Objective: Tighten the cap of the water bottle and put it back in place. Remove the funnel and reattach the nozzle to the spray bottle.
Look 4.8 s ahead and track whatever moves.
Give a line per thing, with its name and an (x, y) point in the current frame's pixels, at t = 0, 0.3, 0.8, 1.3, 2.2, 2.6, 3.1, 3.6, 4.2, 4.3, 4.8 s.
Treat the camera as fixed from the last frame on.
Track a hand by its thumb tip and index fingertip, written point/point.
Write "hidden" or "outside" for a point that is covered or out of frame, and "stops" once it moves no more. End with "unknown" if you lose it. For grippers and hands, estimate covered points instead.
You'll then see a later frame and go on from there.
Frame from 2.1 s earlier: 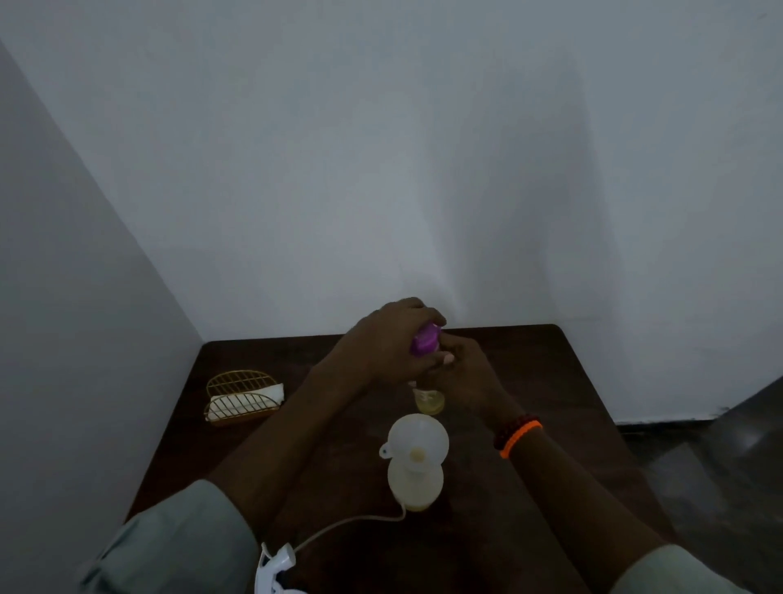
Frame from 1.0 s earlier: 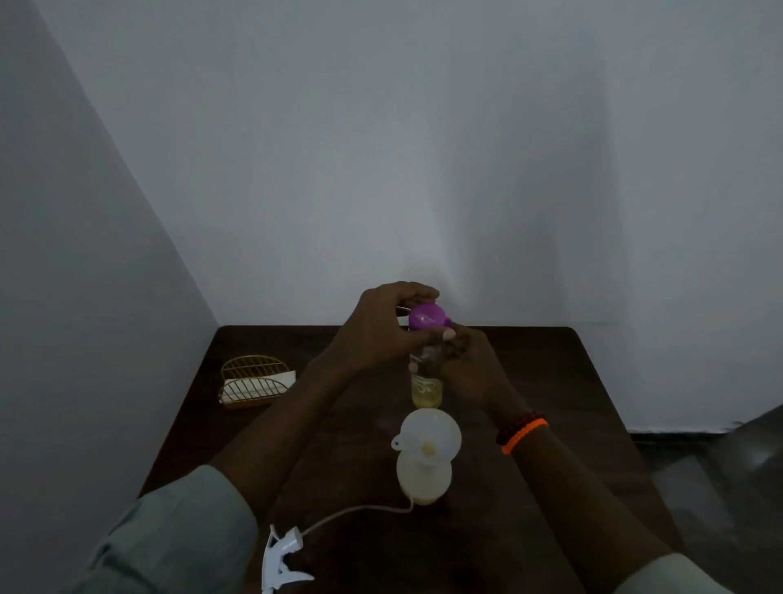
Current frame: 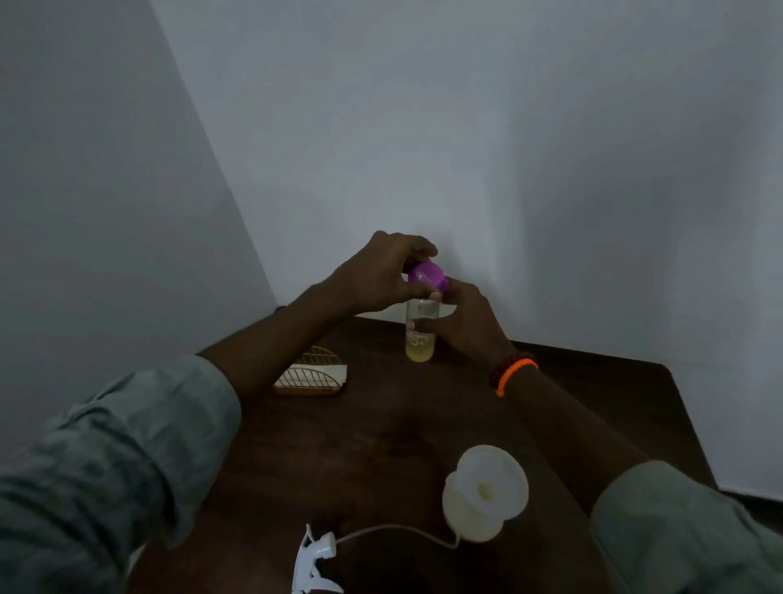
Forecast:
clear water bottle with purple cap: (423, 314) (406, 306) (402, 310) stops
white plastic funnel: (492, 483) (492, 483) (492, 483) (492, 483) (490, 484) (493, 472) (495, 455) (471, 376) (449, 349) (448, 347) (443, 349)
left hand: (434, 292)/(432, 248) (415, 284)/(411, 254) (409, 285)/(405, 267) (413, 285)/(405, 274) (457, 480)/(459, 478) (461, 463)/(464, 461) (463, 446)/(466, 442) (443, 375)/(446, 368) (433, 348)/(430, 345) (433, 347)/(429, 345) (422, 363)/(416, 361)
right hand: (407, 322)/(420, 290) (399, 306)/(410, 290) (394, 305)/(405, 290) (453, 320)/(467, 308) (521, 472)/(513, 476) (526, 462)/(518, 475) (525, 441)/(519, 450) (501, 370)/(487, 364) (466, 346)/(465, 339) (466, 344)/(464, 336) (477, 351)/(477, 342)

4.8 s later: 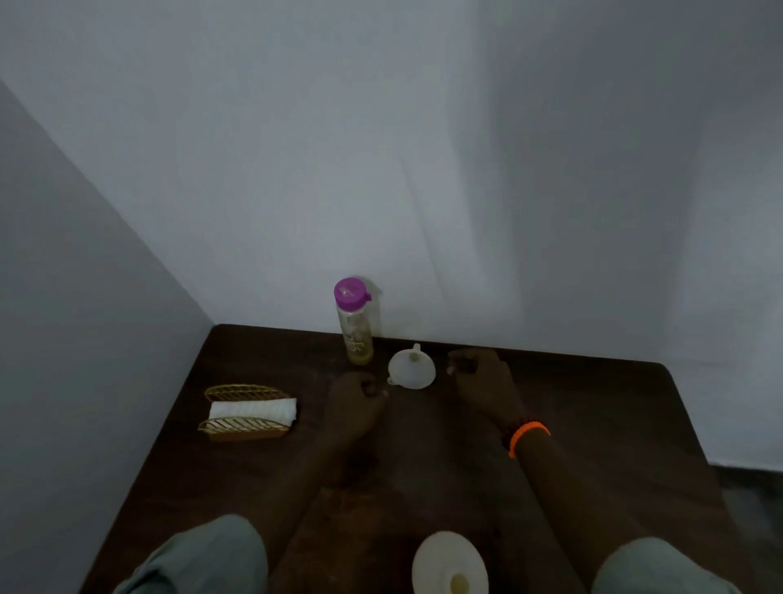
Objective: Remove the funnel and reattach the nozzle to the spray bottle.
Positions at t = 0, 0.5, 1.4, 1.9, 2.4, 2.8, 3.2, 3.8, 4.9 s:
translucent spray bottle: (449, 567) (449, 567) (449, 567) (449, 567) (449, 567) (449, 567) (449, 572) (448, 586) outside
white trigger spray nozzle with tube: outside outside outside outside outside outside (334, 582) (464, 568) outside
left hand: (386, 393)/(379, 389) outside unknown
right hand: (452, 372)/(451, 359) outside outside outside outside outside outside/(469, 568) outside/(461, 575) outside/(460, 581)

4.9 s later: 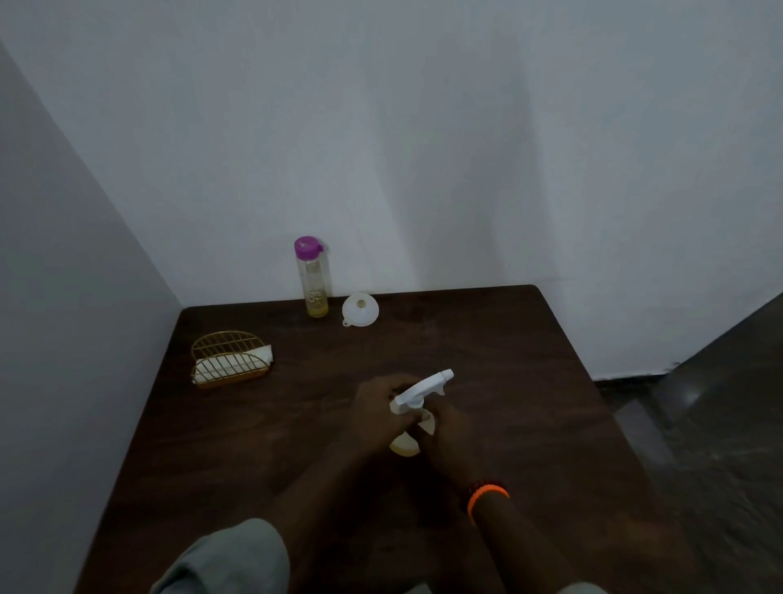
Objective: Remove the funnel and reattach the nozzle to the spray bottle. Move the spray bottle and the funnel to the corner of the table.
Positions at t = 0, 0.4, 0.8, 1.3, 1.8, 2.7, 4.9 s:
translucent spray bottle: (411, 435) (413, 435) (411, 435) (410, 436) (409, 436) (416, 433) (488, 528)
white trigger spray nozzle with tube: (421, 391) (424, 394) (423, 392) (423, 393) (423, 393) (429, 388) (430, 443)
left hand: (427, 415)/(427, 386) (424, 413)/(428, 377) (427, 409)/(412, 375) (429, 417)/(419, 378) (427, 414)/(419, 387) (430, 401)/(404, 393) unknown
right hand: (406, 421)/(413, 407) (411, 418)/(417, 404) (407, 421)/(415, 406) (409, 421)/(416, 404) (407, 422)/(414, 405) (408, 425)/(414, 412) (412, 460)/(426, 474)

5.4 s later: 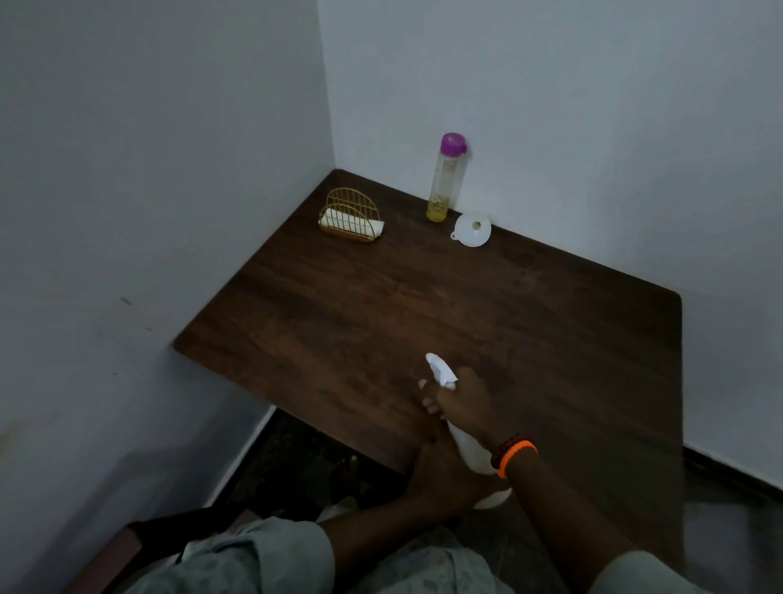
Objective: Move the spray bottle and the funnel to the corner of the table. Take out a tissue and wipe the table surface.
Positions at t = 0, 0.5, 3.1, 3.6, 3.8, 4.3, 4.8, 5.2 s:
translucent spray bottle: (475, 451) hidden (533, 238) (534, 229) (537, 228) (531, 235) stops
white trigger spray nozzle with tube: (442, 371) hidden (544, 201) (550, 196) (553, 198) stops

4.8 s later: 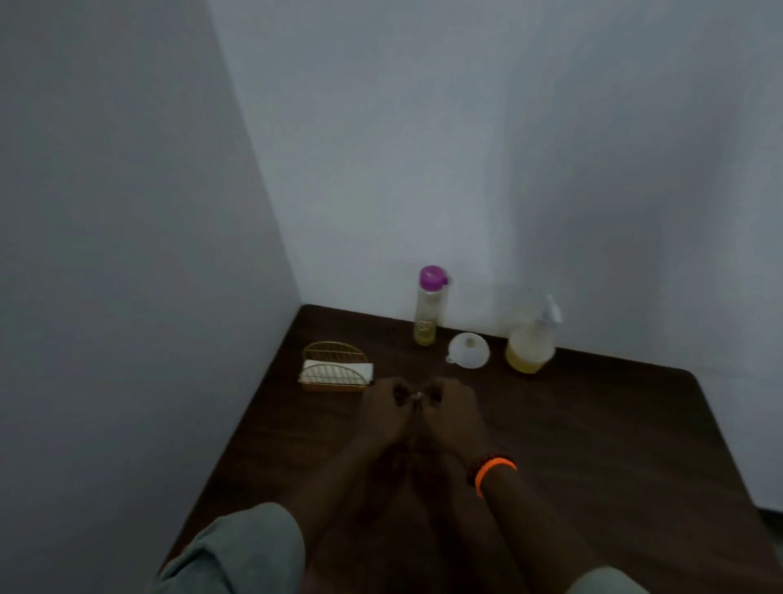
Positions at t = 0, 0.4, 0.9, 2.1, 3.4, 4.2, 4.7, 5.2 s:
folded white tissue: hidden (336, 370) (336, 370) (337, 369) (461, 473) (414, 476) (503, 502) (430, 515)
left hand: (417, 396)/(417, 394) (293, 369)/(295, 365) (304, 364)/(302, 360) (301, 367)/(302, 366) (428, 472)/(438, 461) (362, 507)/(361, 472) (380, 501)/(385, 470) (367, 506)/(372, 469)
right hand: (421, 399)/(416, 397) (377, 376)/(375, 372) (376, 367)/(374, 368) (371, 368)/(371, 364) (493, 491)/(488, 480) (391, 514)/(403, 468) (486, 535)/(494, 490) (397, 562)/(416, 505)

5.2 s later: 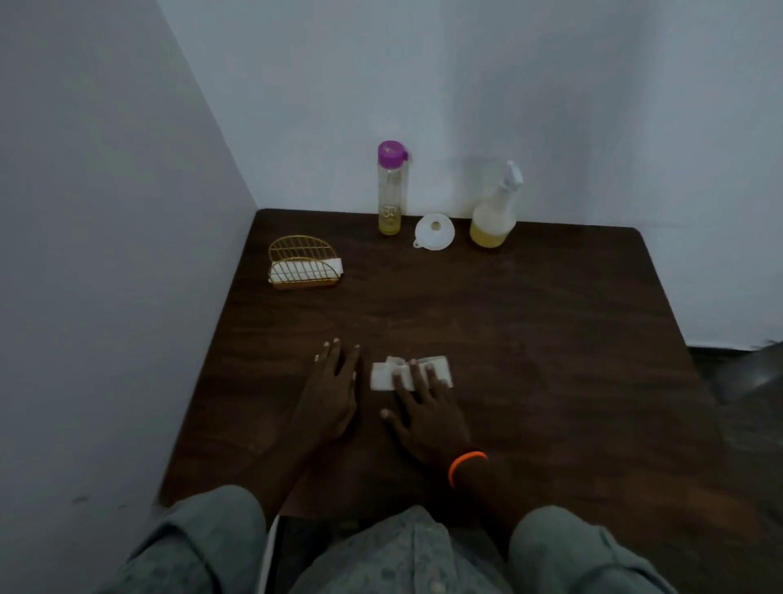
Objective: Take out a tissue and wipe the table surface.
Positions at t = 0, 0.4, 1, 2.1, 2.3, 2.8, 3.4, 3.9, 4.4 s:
folded white tissue: (411, 374) (395, 394) (472, 404) (484, 440) (394, 444) (452, 464) (431, 483) (458, 505) (480, 509)
left hand: (354, 375)/(354, 345) (356, 396)/(347, 363) (370, 393)/(368, 366) (360, 416)/(362, 387) (356, 416)/(345, 384) (380, 444)/(380, 405) (395, 461)/(380, 415) (406, 476)/(400, 432) (451, 531)/(453, 509)
right hand: (386, 412)/(398, 369) (380, 436)/(386, 391) (438, 435)/(462, 393) (451, 480)/(472, 433) (362, 506)/(374, 452) (438, 511)/(440, 463) (395, 547)/(402, 485) (434, 571)/(443, 514) (493, 554)/(495, 526)

